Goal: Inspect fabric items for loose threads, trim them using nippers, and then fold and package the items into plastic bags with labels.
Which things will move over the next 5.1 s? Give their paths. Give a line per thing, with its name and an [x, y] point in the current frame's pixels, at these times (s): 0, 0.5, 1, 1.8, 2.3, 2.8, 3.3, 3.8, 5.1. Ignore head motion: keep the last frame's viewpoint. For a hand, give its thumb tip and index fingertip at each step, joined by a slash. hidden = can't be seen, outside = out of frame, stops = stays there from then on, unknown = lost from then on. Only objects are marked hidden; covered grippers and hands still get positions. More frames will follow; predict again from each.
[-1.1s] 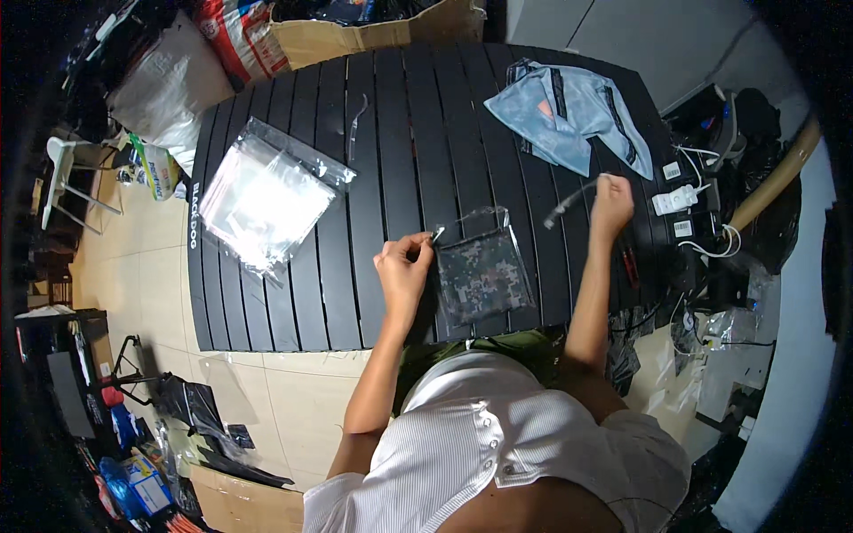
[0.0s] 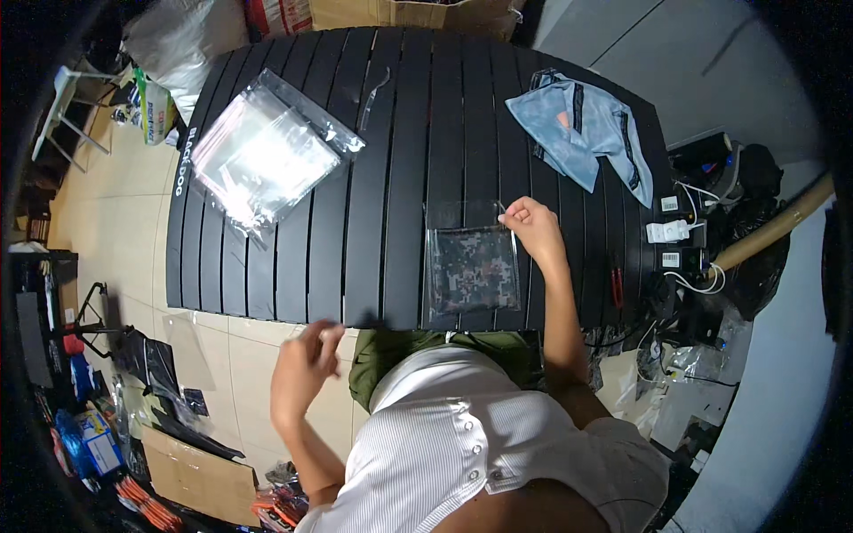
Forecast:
left hand: [335, 331]/[331, 322] [430, 212]/[429, 218] [431, 200]/[429, 196] [452, 223]/[440, 218] [435, 199]/[428, 200] [429, 196]/[427, 197] [430, 195]/[429, 197] [430, 200]/[431, 202] [429, 237]/[422, 235]
right hand: [503, 219]/[511, 216] [508, 214]/[508, 214] [519, 208]/[515, 204] [494, 231]/[494, 226] [506, 210]/[507, 210] [515, 207]/[512, 206] [515, 209]/[511, 205] [516, 210]/[512, 205] [520, 233]/[519, 228]

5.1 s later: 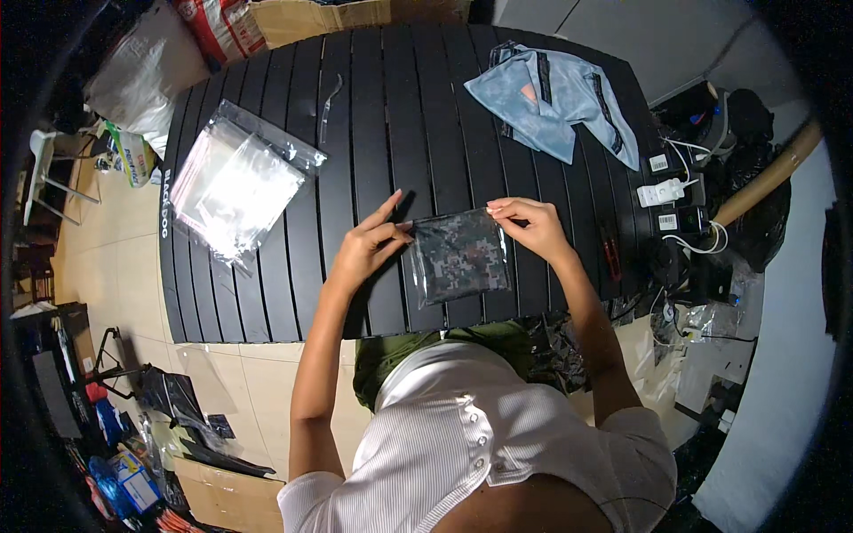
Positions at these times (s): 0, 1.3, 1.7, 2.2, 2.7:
clear bag with camouflage fabric: [460, 256] [460, 261] [458, 258] [461, 217] [459, 205]
left hand: [405, 239]/[397, 238] [406, 244]/[409, 236] [412, 236]/[406, 217] [392, 269]/[404, 249] [458, 213]/[444, 179]
right hand: [500, 218]/[498, 214] [523, 225]/[511, 222] [491, 229]/[495, 210] [533, 274]/[528, 252] [461, 223]/[458, 186]

